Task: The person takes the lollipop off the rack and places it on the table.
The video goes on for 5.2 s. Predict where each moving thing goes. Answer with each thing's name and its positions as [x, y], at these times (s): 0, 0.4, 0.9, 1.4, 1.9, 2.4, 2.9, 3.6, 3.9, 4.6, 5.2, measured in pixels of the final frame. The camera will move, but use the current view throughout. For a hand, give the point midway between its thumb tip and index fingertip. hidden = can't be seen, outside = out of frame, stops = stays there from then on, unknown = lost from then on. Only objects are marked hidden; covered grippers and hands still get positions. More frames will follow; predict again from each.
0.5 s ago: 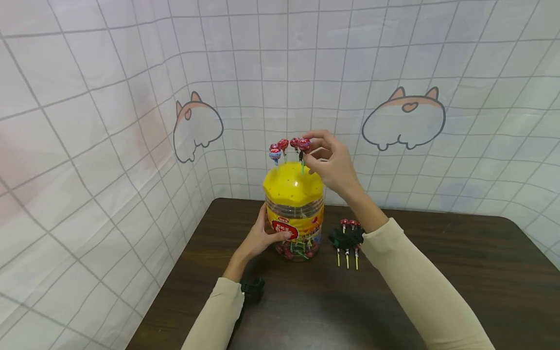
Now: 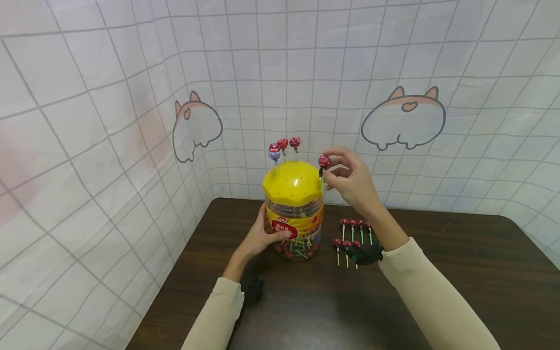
dark red lollipop with green stick: [324, 169] [340, 184] [350, 202] [362, 224] [367, 241] [367, 251] stops
right hand: [320, 164] [335, 179] [346, 197] [356, 217] [361, 235] [359, 244] [359, 244] [360, 245] [360, 244] [347, 199] [302, 149]

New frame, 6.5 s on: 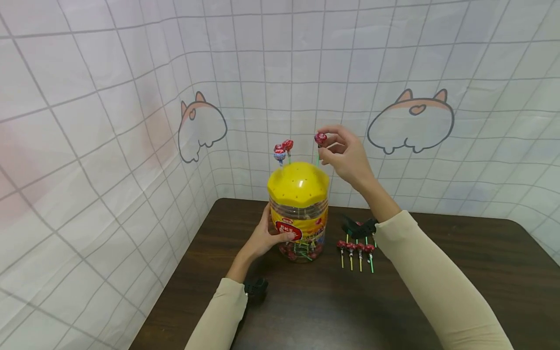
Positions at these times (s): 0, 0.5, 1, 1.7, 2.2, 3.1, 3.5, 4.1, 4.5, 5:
dark red lollipop with green stick: [319, 146] [340, 173] [354, 197] [375, 220] [382, 239] [381, 254] stops
right hand: [316, 142] [334, 167] [349, 191] [368, 213] [375, 231] [374, 245] [373, 245] [374, 247] [373, 247] [376, 240]

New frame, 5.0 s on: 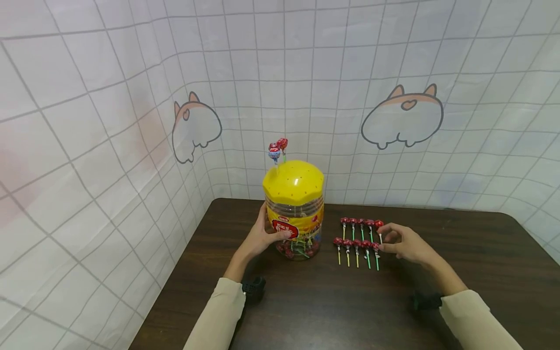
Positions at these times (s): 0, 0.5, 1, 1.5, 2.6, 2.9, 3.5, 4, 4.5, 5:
blue lollipop with yellow stick: [275, 157] [275, 157] [275, 157] [276, 158] [343, 185] [365, 204] [382, 230] [388, 246] [387, 251] [387, 252]
right hand: [372, 236] [337, 184] [287, 159] [277, 156] [339, 180] [360, 197] [375, 223] [381, 238] [380, 243] [380, 244]

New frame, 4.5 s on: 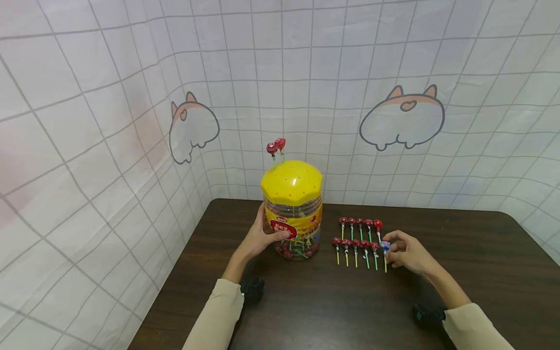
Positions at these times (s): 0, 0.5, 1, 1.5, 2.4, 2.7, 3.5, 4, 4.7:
bright red lollipop with green stick: [281, 149] [281, 149] [281, 149] [281, 149] [281, 149] [281, 149] [288, 136] [319, 154] [358, 191]
right hand: [379, 244] [379, 245] [379, 247] [378, 222] [295, 153] [286, 148] [286, 134] [314, 150] [351, 185]

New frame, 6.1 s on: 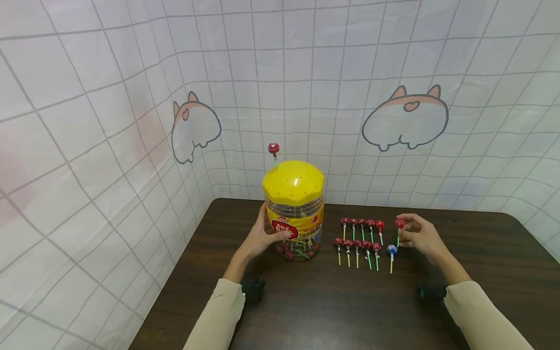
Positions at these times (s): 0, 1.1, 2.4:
right hand: [392, 222] [383, 224] [346, 177]

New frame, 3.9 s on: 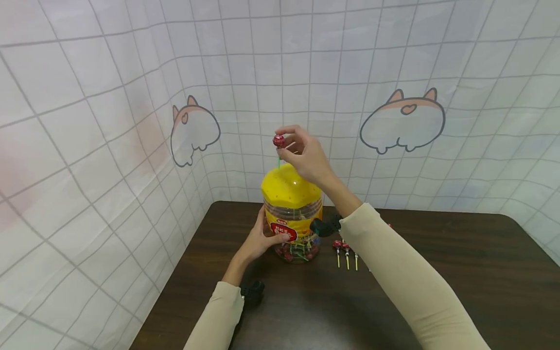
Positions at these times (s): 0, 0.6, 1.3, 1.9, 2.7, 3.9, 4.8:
red and white lollipop with green stick: [279, 148] [321, 163] [365, 194] [392, 226] [401, 251] [396, 260] [395, 260]
right hand: [277, 144] [317, 160] [358, 188] [384, 217] [393, 242] [388, 253] [390, 249]

